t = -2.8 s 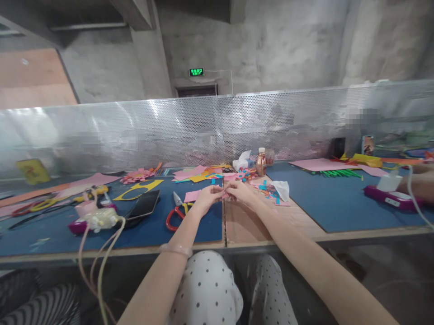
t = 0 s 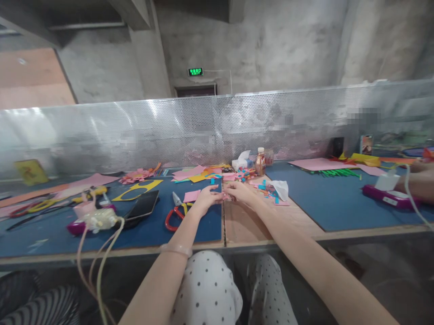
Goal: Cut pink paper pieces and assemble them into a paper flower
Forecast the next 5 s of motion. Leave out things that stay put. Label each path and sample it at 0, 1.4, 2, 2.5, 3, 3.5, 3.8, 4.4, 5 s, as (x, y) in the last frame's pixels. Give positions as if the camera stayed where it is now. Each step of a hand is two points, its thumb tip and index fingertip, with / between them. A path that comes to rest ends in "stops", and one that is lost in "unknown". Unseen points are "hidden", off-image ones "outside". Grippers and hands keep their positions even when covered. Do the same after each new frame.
small pink paper piece: (224, 195) (218, 189) stops
left hand: (227, 194)/(221, 186) (221, 190)/(217, 184) (222, 189)/(221, 188) (225, 191)/(224, 191) (225, 193)/(226, 194) (226, 190)/(226, 191) (225, 189)/(227, 191) stops
right hand: (224, 190)/(228, 194) (218, 194)/(220, 199) (226, 188)/(227, 193) (223, 188)/(224, 192) (226, 190)/(224, 195) (226, 188)/(224, 193) (226, 189)/(225, 194) (225, 188)/(222, 191) (226, 185)/(222, 191)

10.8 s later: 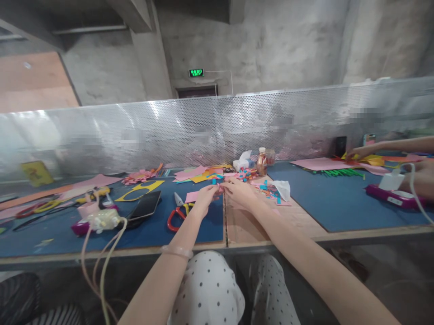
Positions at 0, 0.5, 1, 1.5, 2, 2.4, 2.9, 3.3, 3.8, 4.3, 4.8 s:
left hand: (222, 185)/(222, 188) (221, 186)/(222, 188) (222, 186)/(222, 187) (224, 187)/(223, 187) (225, 188)/(223, 188) (226, 189)/(225, 189) (227, 191)/(226, 190) (227, 193)/(224, 192) (224, 188)/(223, 185) stops
right hand: (225, 188)/(220, 186) (225, 191)/(219, 187) (228, 188)/(219, 185) (223, 186)/(224, 191) (226, 187)/(225, 192) (225, 186)/(225, 191) (225, 187)/(225, 192) (227, 191)/(226, 194) (226, 187)/(225, 189) stops

